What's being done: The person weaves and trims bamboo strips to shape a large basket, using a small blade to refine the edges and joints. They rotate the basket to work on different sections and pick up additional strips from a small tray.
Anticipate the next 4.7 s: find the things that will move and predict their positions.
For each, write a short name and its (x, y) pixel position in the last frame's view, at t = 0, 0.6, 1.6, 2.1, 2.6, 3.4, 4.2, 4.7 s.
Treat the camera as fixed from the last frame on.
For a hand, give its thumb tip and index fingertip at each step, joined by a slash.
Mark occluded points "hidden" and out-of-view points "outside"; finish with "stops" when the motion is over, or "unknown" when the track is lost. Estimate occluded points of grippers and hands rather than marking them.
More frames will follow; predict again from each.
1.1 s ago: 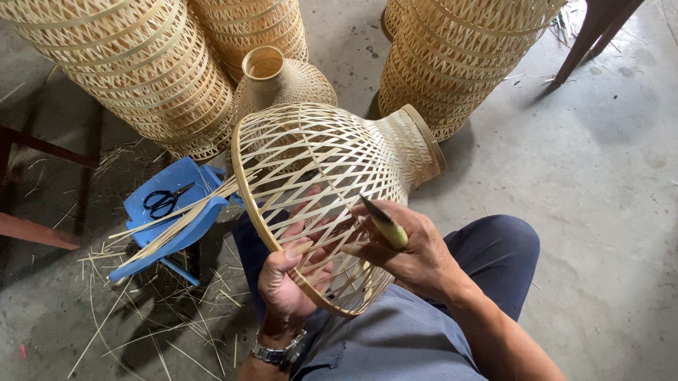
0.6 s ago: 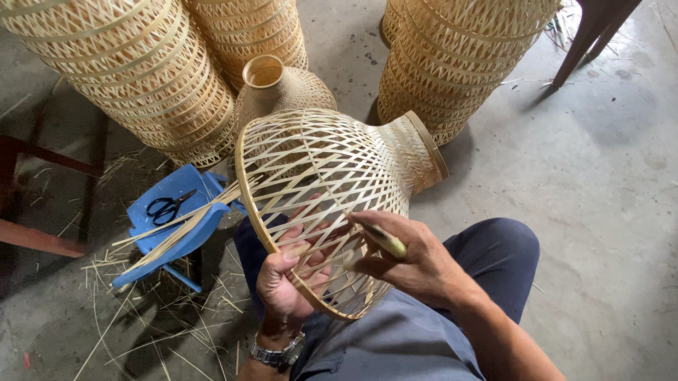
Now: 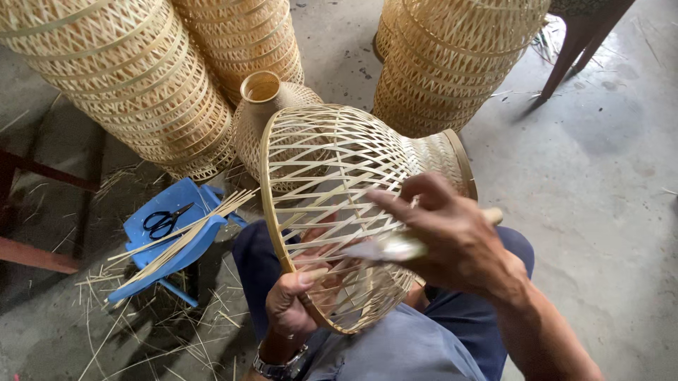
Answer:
open-weave bamboo basket: (347, 206) (356, 208) (351, 171) (338, 215) (335, 212) (333, 200) (337, 219) (340, 217)
knife with wooden handle: (408, 244) (396, 250) (496, 171) (457, 212) (382, 253) (475, 186) (413, 247) (447, 205)
left hand: (303, 280)/(331, 218) (309, 289)/(336, 223) (267, 224)/(297, 186) (282, 228)/(313, 201) (285, 241)/(323, 203) (264, 269)/(290, 212) (273, 216)/(316, 200) (271, 235)/(306, 214)
right hand: (379, 248)/(380, 192) (391, 250)/(362, 205) (463, 175)/(466, 178) (422, 222)/(433, 192) (366, 268)/(341, 220) (447, 192)/(443, 190) (392, 237)/(382, 212) (419, 203)/(443, 174)

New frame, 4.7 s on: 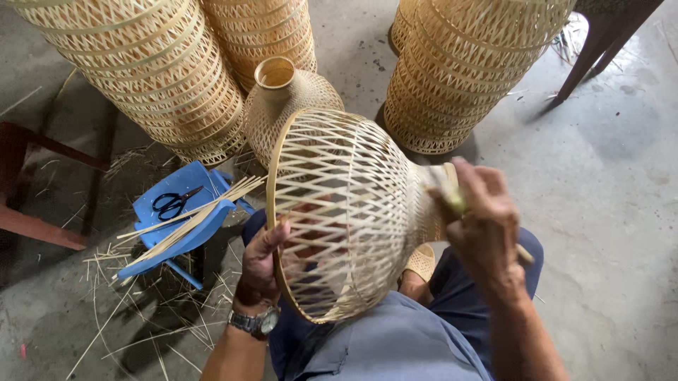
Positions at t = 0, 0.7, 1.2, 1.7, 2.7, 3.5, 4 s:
open-weave bamboo basket: (347, 210) (346, 172) (344, 206) (346, 205) (346, 208) (363, 161) (352, 127)
knife with wooden handle: (458, 201) (475, 199) (457, 185) (415, 245) (504, 200) (468, 152) (405, 102)
left hand: (278, 225)/(313, 205) (247, 200)/(297, 174) (278, 213)/(322, 186) (283, 227)/(316, 182) (276, 234)/(318, 185) (297, 179)/(301, 175) (276, 168)/(270, 161)
right hand: (429, 197)/(455, 169) (447, 195)/(453, 193) (437, 184)/(457, 169) (389, 271)/(367, 234) (457, 213)/(456, 186) (434, 165)/(454, 165) (393, 111)/(407, 111)

